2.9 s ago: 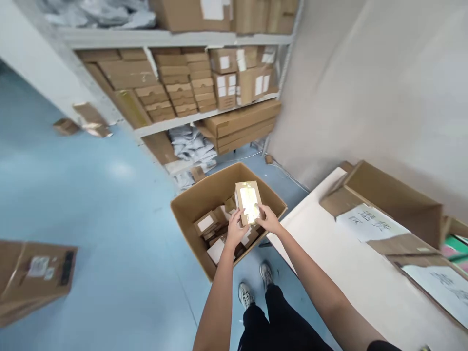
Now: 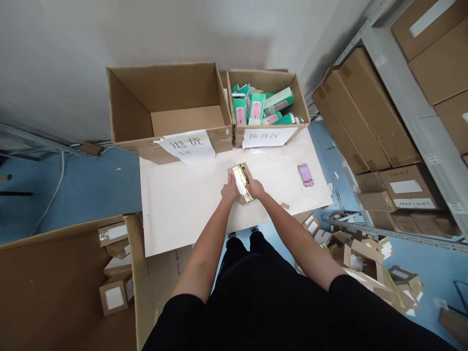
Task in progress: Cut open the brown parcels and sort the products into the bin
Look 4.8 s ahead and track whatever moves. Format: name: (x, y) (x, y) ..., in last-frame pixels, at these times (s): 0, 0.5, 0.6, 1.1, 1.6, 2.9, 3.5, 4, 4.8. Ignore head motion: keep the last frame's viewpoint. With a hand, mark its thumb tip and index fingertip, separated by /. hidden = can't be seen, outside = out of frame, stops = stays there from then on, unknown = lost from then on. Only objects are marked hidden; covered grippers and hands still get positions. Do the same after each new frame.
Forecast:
small brown cardboard parcel: (242, 182) (242, 183) (242, 183) (241, 183) (242, 184) (246, 173) (246, 175) (246, 174) (264, 184)
black and yellow utility knife: (246, 177) (246, 177) (244, 176) (243, 179) (250, 195) (274, 161) (270, 174) (274, 180) (283, 168)
left hand: (243, 196)/(234, 173) (243, 197)/(234, 175) (242, 197)/(233, 174) (241, 197)/(233, 173) (241, 197)/(234, 173) (249, 187)/(245, 175) (249, 182)/(249, 171) (250, 182)/(250, 171) (255, 192)/(260, 180)
right hand: (247, 184)/(246, 169) (246, 184)/(240, 169) (244, 183)/(240, 169) (246, 189)/(240, 173) (254, 208)/(246, 191) (270, 163)/(270, 161) (269, 170)/(271, 179) (273, 177)/(276, 186) (275, 172)/(281, 172)

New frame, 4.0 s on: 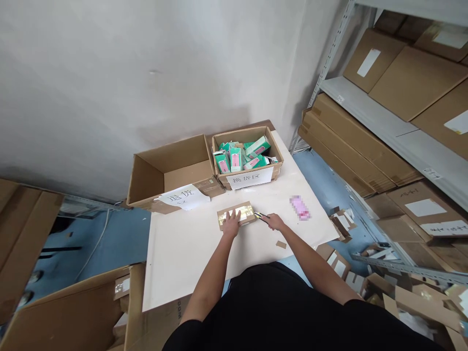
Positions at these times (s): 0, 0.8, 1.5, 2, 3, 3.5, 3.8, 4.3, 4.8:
small brown cardboard parcel: (236, 215) (254, 223) (233, 225) (233, 226) (233, 226) (237, 225) (219, 229) (193, 236) (194, 241)
black and yellow utility knife: (264, 218) (272, 205) (261, 216) (258, 225) (254, 212) (251, 220) (238, 226) (211, 233) (205, 244)
left hand: (240, 223)/(241, 211) (244, 233)/(250, 220) (238, 234)/(231, 223) (240, 234)/(231, 223) (229, 235)/(224, 225) (236, 240)/(231, 230) (211, 239)/(206, 233) (199, 267)/(198, 253) (193, 248)/(183, 232)
right hand: (262, 216)/(267, 224) (264, 210)/(272, 209) (256, 214)/(260, 217) (252, 220)/(257, 226) (247, 221)/(254, 216) (248, 211)/(248, 216) (237, 217)/(238, 222) (207, 226)/(209, 230) (196, 238)/(202, 240)

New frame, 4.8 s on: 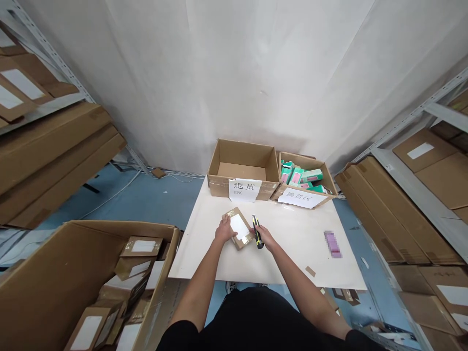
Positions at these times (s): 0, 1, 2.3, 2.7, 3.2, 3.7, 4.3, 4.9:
small brown cardboard parcel: (238, 227) (251, 231) stops
black and yellow utility knife: (257, 233) (255, 230) (282, 249) (277, 244) (282, 256) (273, 228) (268, 239) (281, 246)
left hand: (236, 233)/(230, 215) (250, 241)/(246, 222) (256, 238)/(254, 225) (256, 238)/(254, 224) (258, 237)/(255, 224) (251, 235)/(244, 227) (246, 248)/(253, 228) (256, 242)/(256, 230)
right hand: (254, 224)/(253, 228) (253, 240)/(254, 236) (279, 237)/(278, 244) (274, 231)/(274, 240) (278, 243)/(279, 253) (264, 229)/(269, 232) (258, 243)/(266, 243) (276, 232)/(276, 241)

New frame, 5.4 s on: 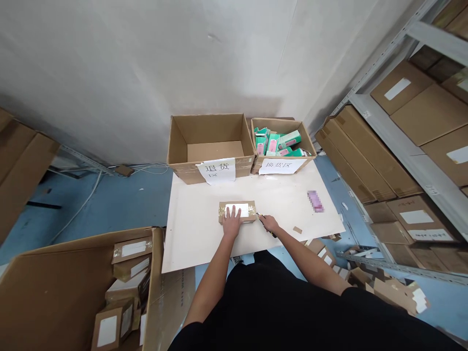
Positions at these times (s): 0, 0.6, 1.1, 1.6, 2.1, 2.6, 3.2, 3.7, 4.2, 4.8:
small brown cardboard parcel: (238, 212) (239, 210) (245, 216) (245, 212) (243, 213) (246, 213) stops
black and yellow utility knife: (266, 224) (275, 218) (278, 210) stops
left hand: (241, 220)/(240, 209) (237, 213)/(231, 202) (245, 216)/(234, 216) (245, 217)/(233, 212) (239, 215)/(233, 212) (231, 214)/(229, 209) (247, 225)/(248, 229) (250, 239)/(248, 235) stops
right hand: (258, 214)/(263, 224) (276, 215)/(277, 214) (249, 212)/(255, 204) (250, 208)/(253, 206) (242, 214)/(254, 205) (256, 212)/(258, 205) (255, 207)/(252, 193) (255, 208)/(250, 200) (253, 203)/(249, 192) (252, 218)/(247, 208)

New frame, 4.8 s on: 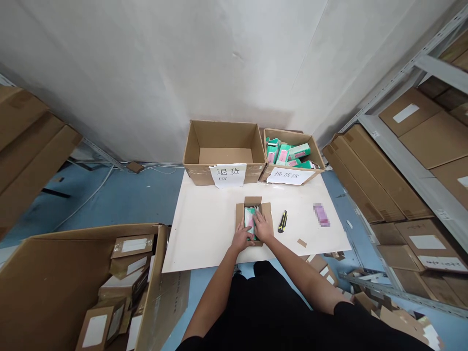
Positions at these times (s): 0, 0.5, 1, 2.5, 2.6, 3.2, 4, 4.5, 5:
small brown cardboard parcel: (253, 221) (252, 221) (251, 221) (237, 222) stops
green and white product box: (251, 220) (251, 222) (252, 219) (270, 222) (273, 217) (279, 219) (278, 219) (274, 220) hidden
left hand: (254, 246)/(253, 242) (255, 244)/(254, 242) (254, 242)/(254, 241) (257, 232)/(262, 218) (268, 226)/(272, 210) (274, 223)/(277, 213) (275, 224)/(273, 209) (274, 226)/(272, 207) unknown
right hand: (257, 225)/(252, 214) (253, 214)/(252, 206) (247, 224)/(252, 216) (269, 228)/(268, 210) (270, 225)/(268, 210) (279, 224)/(277, 211) (281, 216)/(277, 209) (273, 224)/(272, 215) (302, 192)/(303, 182)

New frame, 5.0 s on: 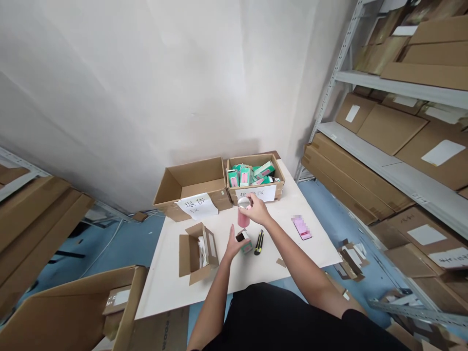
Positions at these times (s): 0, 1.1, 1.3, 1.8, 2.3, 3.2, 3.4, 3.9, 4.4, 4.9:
pink bottle with silver lid: (244, 213) (237, 210) (235, 208) (236, 205) (234, 208) (234, 208) (232, 210) (235, 228) (242, 235) hidden
right hand: (240, 209)/(243, 199) (236, 225)/(245, 193) (236, 224)/(245, 192) (235, 225)/(247, 192) (234, 225)/(244, 195) (232, 224)/(243, 196) (235, 226)/(241, 200) (246, 233)/(248, 240) (248, 232)/(251, 240) (244, 243)/(243, 236)

